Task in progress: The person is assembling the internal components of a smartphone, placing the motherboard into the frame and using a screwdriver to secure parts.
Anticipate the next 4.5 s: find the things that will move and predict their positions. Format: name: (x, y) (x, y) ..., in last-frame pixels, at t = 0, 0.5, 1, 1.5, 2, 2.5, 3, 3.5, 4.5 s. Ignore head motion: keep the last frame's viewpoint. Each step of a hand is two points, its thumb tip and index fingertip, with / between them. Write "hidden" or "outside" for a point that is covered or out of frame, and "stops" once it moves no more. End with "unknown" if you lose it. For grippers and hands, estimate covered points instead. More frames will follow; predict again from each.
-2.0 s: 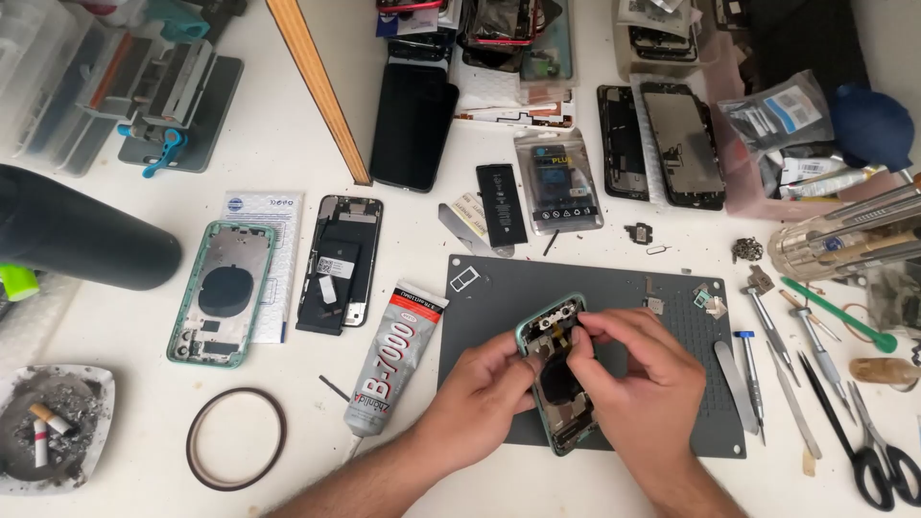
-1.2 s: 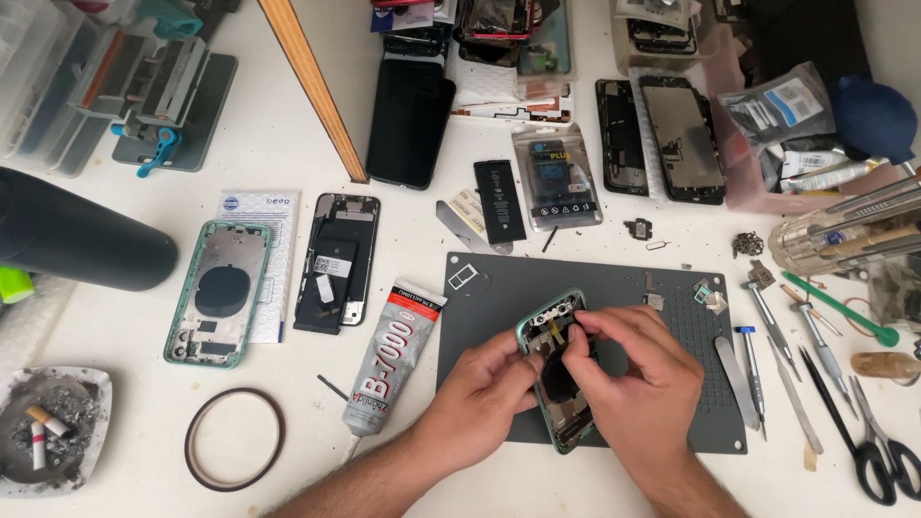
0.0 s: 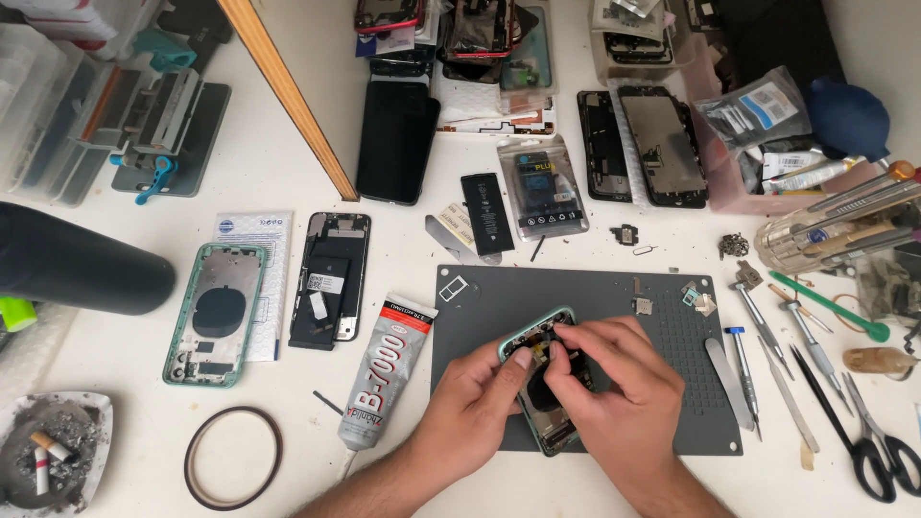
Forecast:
green phone frame with motherboard: (547, 381) (548, 382) (548, 385) (548, 389) (546, 390) (545, 389) (545, 393) (536, 429) (532, 440)
left hand: (525, 357)/(548, 356) (524, 360)/(545, 360) (523, 358)/(544, 354) (523, 359)/(547, 356) (521, 359)/(540, 367) (523, 360)/(542, 369) (525, 360)/(541, 371) (519, 363)/(505, 397) (521, 363)/(492, 399)
right hand: (556, 342)/(558, 326) (557, 346)/(556, 327) (557, 345)/(557, 328) (553, 341)/(558, 331) (555, 347)/(559, 334) (555, 347)/(555, 333) (553, 352)/(554, 334) (572, 349)/(570, 321) (557, 365)/(542, 344)

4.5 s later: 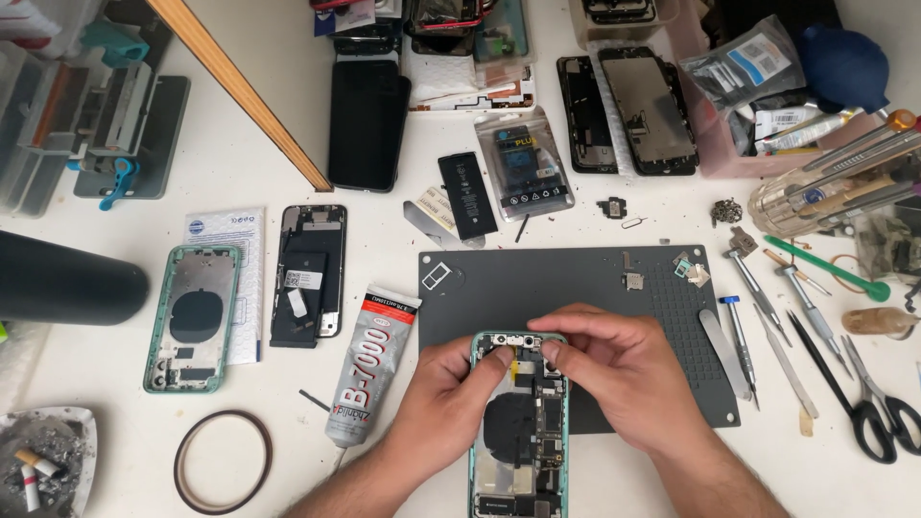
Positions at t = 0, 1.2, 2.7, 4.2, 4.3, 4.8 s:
green phone frame with motherboard: (520, 427) (524, 396) (532, 365) stops
left hand: (506, 349)/(477, 388) (496, 337)/(514, 353) (510, 354)/(530, 321) stops
right hand: (543, 349)/(527, 328) (552, 335)/(555, 321) (540, 327)/(539, 322) (545, 330)/(554, 331) stops

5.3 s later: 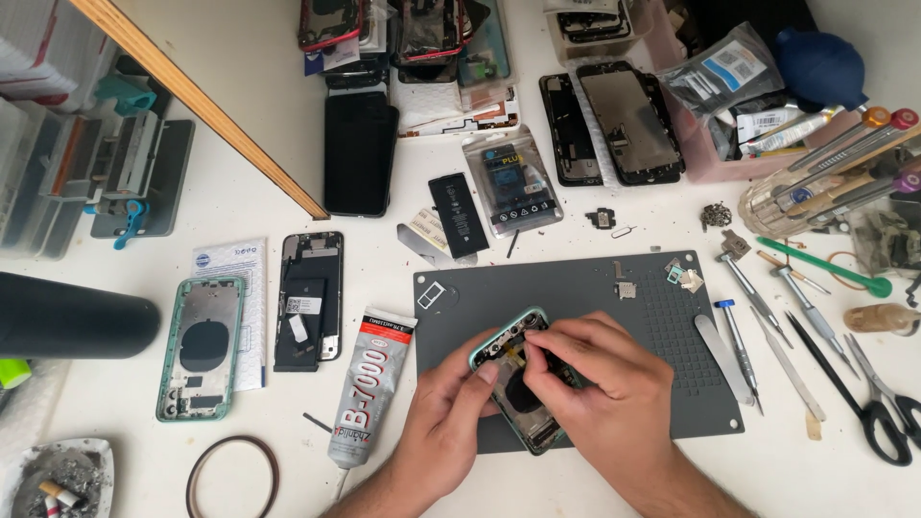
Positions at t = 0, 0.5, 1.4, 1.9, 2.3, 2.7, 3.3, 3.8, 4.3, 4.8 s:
green phone frame with motherboard: (524, 381) (525, 382) (536, 409) (525, 406) (520, 409) stops
right hand: (530, 341)/(526, 333) (530, 340)/(527, 334) (544, 347)/(540, 300) (512, 364)/(511, 304) (508, 362)/(504, 309) (510, 360)/(506, 318) (509, 359)/(509, 319) (514, 357)/(510, 322) (521, 353)/(512, 316) (523, 354)/(513, 319)

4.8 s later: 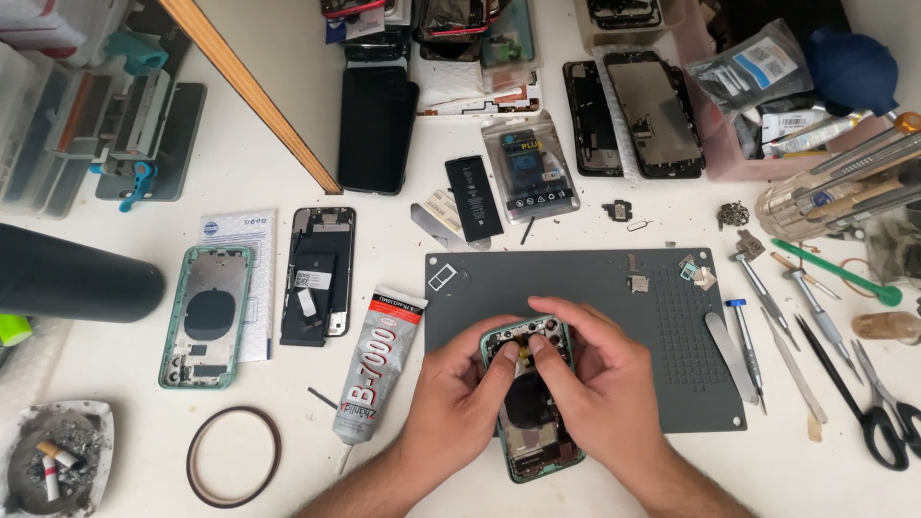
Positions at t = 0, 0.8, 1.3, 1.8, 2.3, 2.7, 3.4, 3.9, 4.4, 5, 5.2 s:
green phone frame with motherboard: (532, 400) (523, 400) (516, 399) (521, 396) (519, 396) (524, 392) (528, 398) (524, 398) (522, 395) (519, 377) (514, 363)
left hand: (512, 349)/(524, 325) (507, 343)/(513, 320) (506, 338)/(515, 341) (513, 348)/(520, 339) (507, 336)/(516, 346) (495, 326)/(517, 342) (501, 331)/(508, 360) (502, 334)/(520, 348) (511, 334)/(517, 353) (500, 327)/(508, 316) (492, 316)/(500, 302)
right hand: (537, 339)/(529, 304) (552, 338)/(537, 303) (546, 341)/(529, 304) (551, 339)/(534, 303) (545, 335)/(528, 302) (548, 329)/(533, 293) (552, 328)/(534, 292) (551, 329)/(535, 295) (549, 328)/(535, 291) (530, 346)/(537, 287) (505, 407)/(551, 304)

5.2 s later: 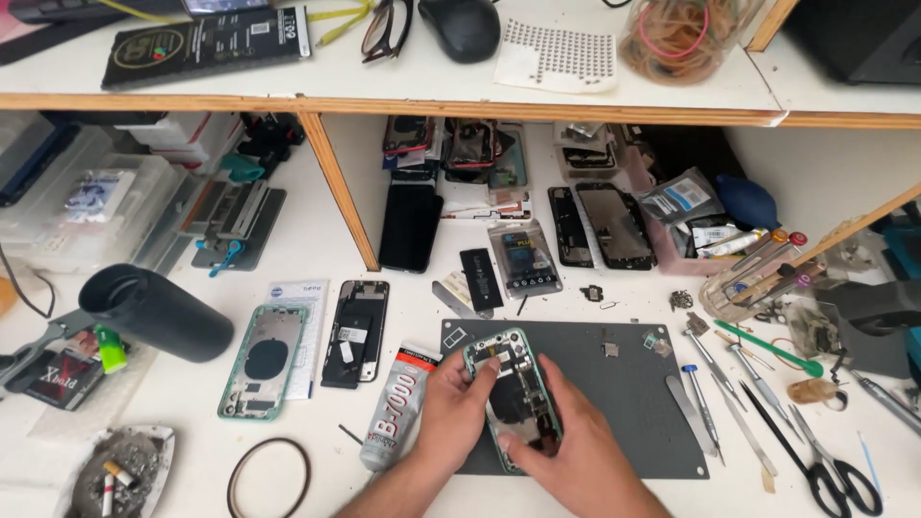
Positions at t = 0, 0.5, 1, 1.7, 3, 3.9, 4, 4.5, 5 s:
green phone frame with motherboard: (512, 401) (512, 398) (515, 400) (522, 429) (519, 435) stops
left hand: (496, 361)/(502, 351) (503, 367)/(505, 354) (514, 373)/(508, 353) (518, 388)/(508, 356) (518, 400)/(514, 355) (516, 397)/(512, 352) (515, 396)/(511, 353) (513, 396)/(513, 355) (506, 401)/(513, 356)
right hand: (504, 438)/(542, 356) (494, 451)/(548, 362) (494, 453)/(553, 361) (543, 386)/(532, 350) (538, 393)/(527, 352) (546, 405)/(526, 351) (543, 409)/(524, 351) (538, 400)/(526, 344) (541, 400)/(534, 351)

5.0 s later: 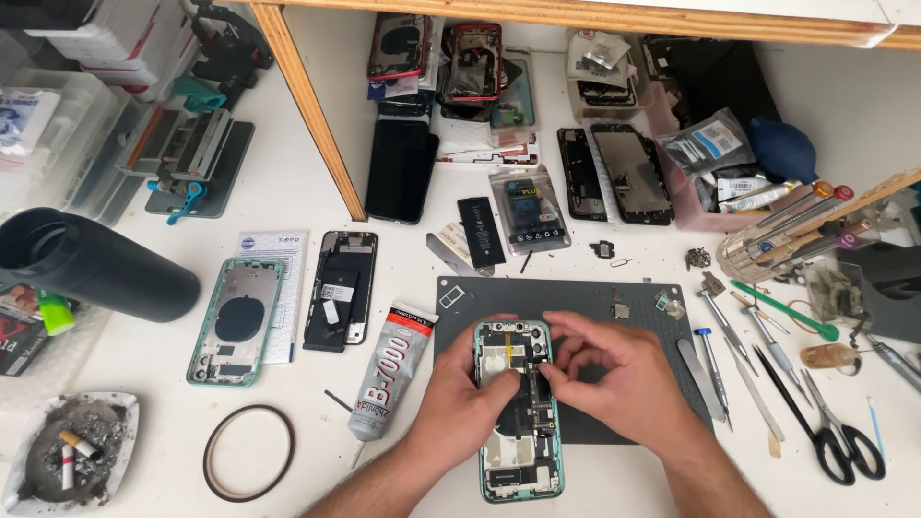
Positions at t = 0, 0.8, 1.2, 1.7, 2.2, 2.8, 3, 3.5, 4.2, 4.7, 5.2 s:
green phone frame with motherboard: (518, 410) (517, 407) (514, 400) (514, 403) (516, 399) (515, 385) stops
left hand: (511, 373)/(518, 323) (518, 367)/(517, 324) (522, 364)/(516, 323) (525, 367)/(521, 325) (524, 367)/(519, 321) (524, 365)/(521, 336) (527, 361)/(521, 336) (524, 365)/(521, 336) (523, 362)/(524, 334) stops
right hand: (548, 371)/(543, 319) (545, 367)/(541, 327) (541, 367)/(527, 337) (537, 365)/(523, 356) (538, 364)/(517, 344) (541, 355)/(529, 334) (539, 358)/(528, 344) (538, 359)/(526, 336) (533, 364)/(521, 348) (533, 360)/(519, 334) (536, 367)/(520, 335)

